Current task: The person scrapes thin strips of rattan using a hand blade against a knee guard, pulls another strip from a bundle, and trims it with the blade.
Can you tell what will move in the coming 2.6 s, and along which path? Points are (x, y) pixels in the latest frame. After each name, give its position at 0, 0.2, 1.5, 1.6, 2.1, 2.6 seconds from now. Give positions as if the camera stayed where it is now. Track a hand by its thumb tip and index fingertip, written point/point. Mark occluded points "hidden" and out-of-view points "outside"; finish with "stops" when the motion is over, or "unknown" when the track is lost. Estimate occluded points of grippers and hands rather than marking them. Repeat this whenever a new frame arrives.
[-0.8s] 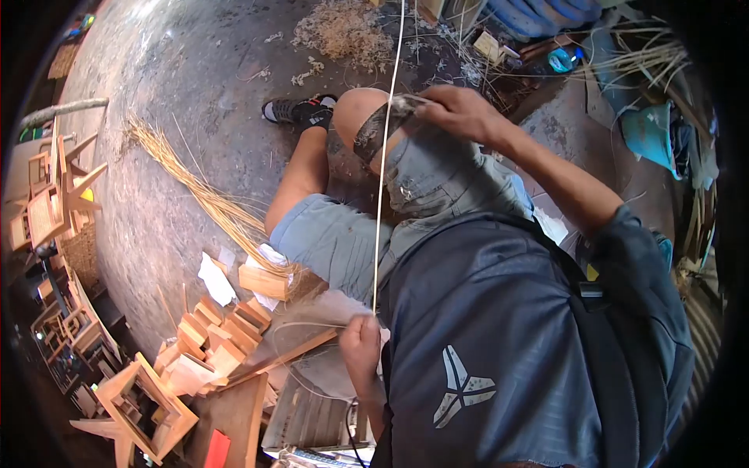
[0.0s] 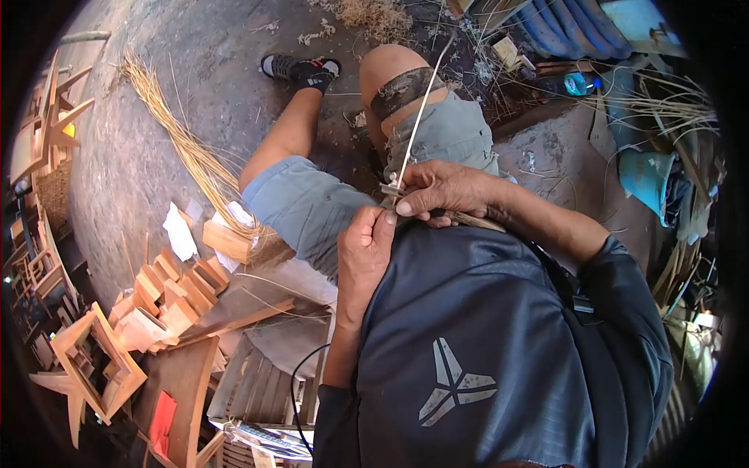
thin rattan strip: (404, 170) (404, 176) (385, 190) (381, 187) (403, 146) (398, 175)
wooden-handled knife: (442, 212) (447, 197) (466, 137) (457, 145) (445, 193) (459, 163)
left hand: (392, 212)/(387, 219) (390, 219)/(387, 227) (330, 307)/(330, 309) (318, 301)/(315, 304) (387, 191)/(384, 192) (368, 252)/(367, 253)
right hand: (399, 213)/(395, 209) (407, 188)/(405, 187) (426, 113)/(426, 123) (418, 123)/(409, 122) (401, 183)/(396, 179) (414, 145)/(405, 148)

